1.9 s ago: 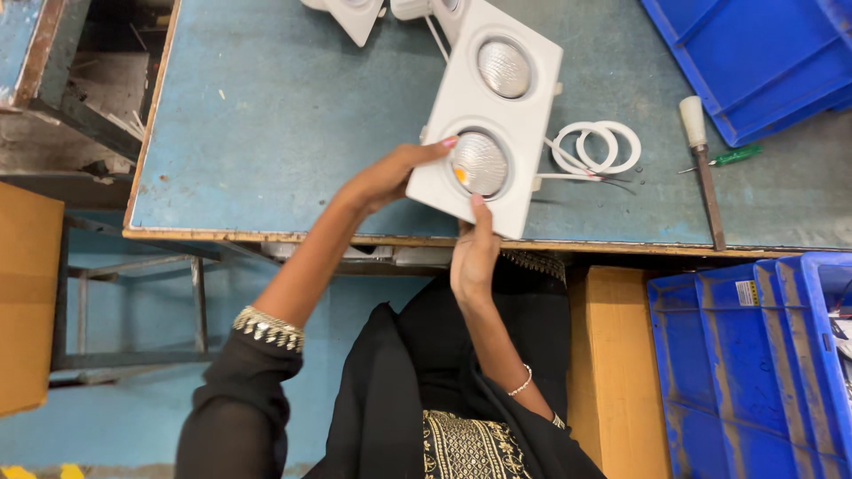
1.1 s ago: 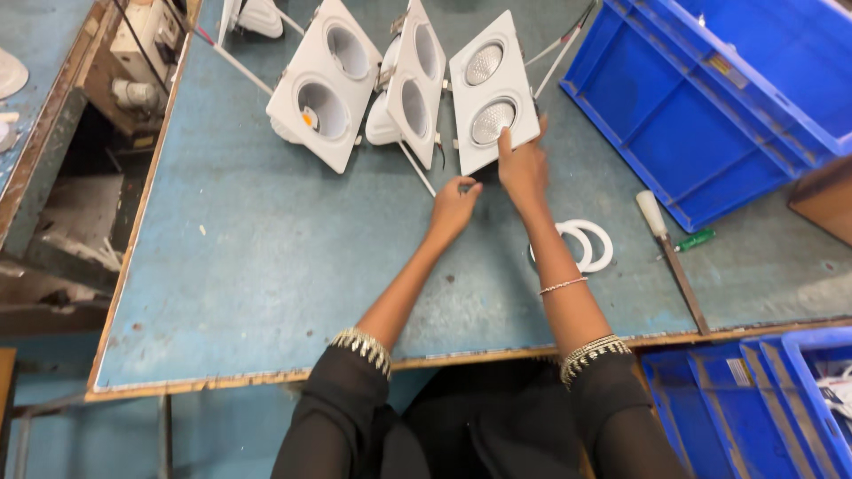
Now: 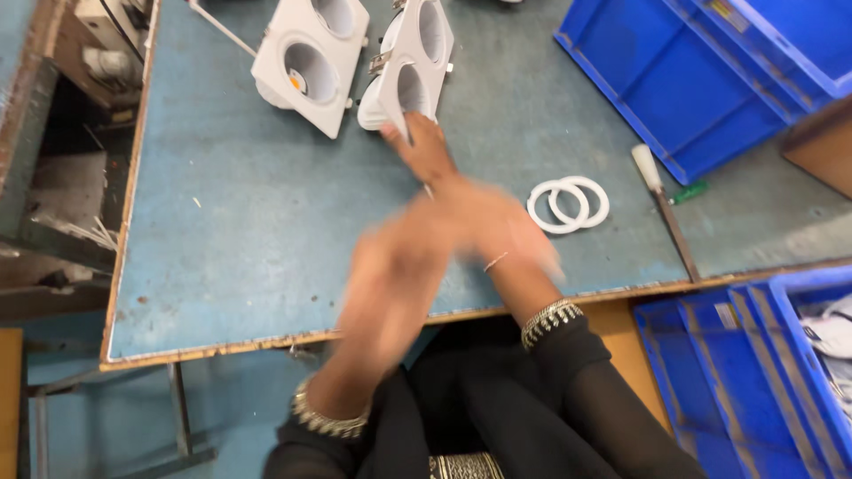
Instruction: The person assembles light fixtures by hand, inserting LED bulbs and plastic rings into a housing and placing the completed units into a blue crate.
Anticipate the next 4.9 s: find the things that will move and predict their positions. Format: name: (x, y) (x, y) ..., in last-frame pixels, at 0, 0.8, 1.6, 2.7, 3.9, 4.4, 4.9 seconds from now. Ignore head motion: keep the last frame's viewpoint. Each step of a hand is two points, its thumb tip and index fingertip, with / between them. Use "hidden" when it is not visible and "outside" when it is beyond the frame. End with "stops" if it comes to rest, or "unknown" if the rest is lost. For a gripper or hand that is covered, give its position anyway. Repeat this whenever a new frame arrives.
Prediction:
white twin downlight housing: (417, 61) (438, 358) (396, 296) (381, 448) (420, 205) (405, 219) (317, 341)
left hand: (423, 273)/(493, 262) outside outside (330, 261)/(289, 219) (345, 230)/(339, 218) (351, 231)/(346, 221) (355, 232)/(364, 226)
right hand: (388, 130)/(401, 124) (483, 206)/(500, 186) (476, 198)/(498, 176) (482, 216)/(501, 194) unknown

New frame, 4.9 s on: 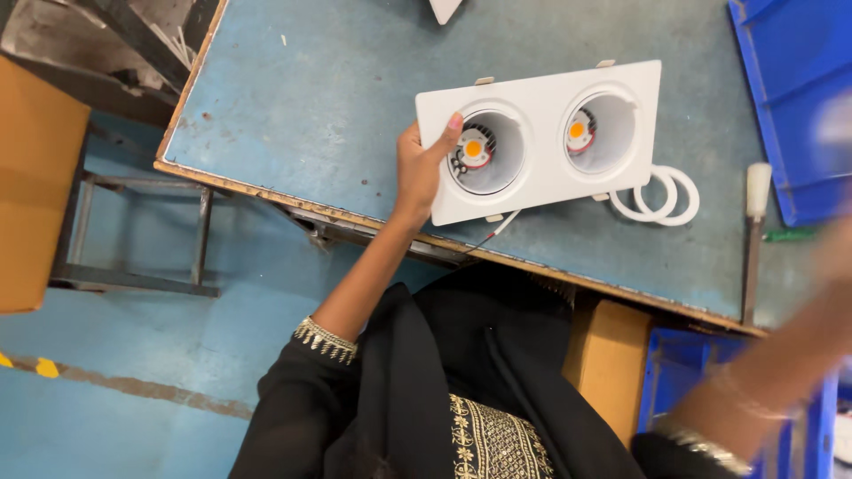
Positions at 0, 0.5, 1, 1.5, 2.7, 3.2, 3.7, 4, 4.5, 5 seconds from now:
white twin downlight housing: (543, 142) (538, 163) (537, 161) (543, 161) (540, 164) (543, 164) (549, 172) stops
left hand: (457, 117)/(464, 117) (454, 141)/(459, 136) (458, 139)/(463, 133) (463, 140)/(469, 136) (468, 141)/(473, 135) (469, 140)/(474, 138) (453, 121)/(474, 111) (462, 126)/(492, 119) stops

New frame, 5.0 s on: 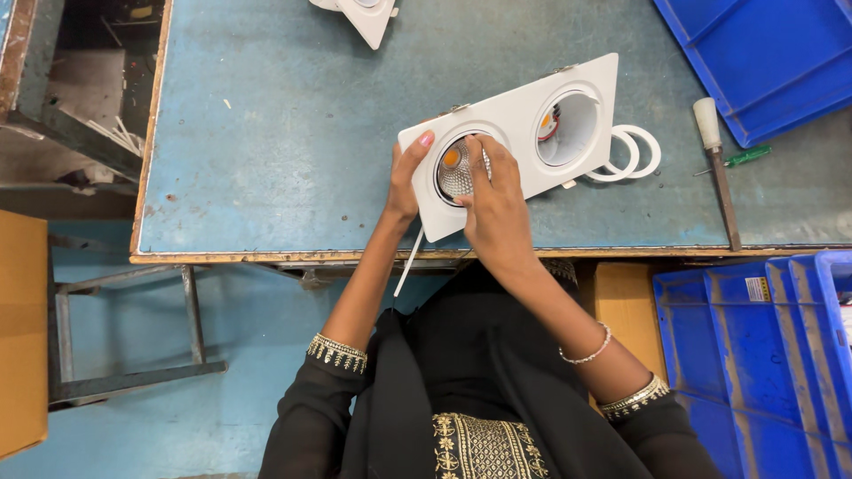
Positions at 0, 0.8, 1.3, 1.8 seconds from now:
white twin downlight housing: (518, 146) (513, 147) (514, 146) (486, 155)
faceted silver reflector cup: (466, 170) (465, 171) (465, 169) (434, 173)
left hand: (424, 136)/(449, 124) (420, 135)/(444, 133) (421, 134)/(444, 132) (389, 138)/(401, 129)

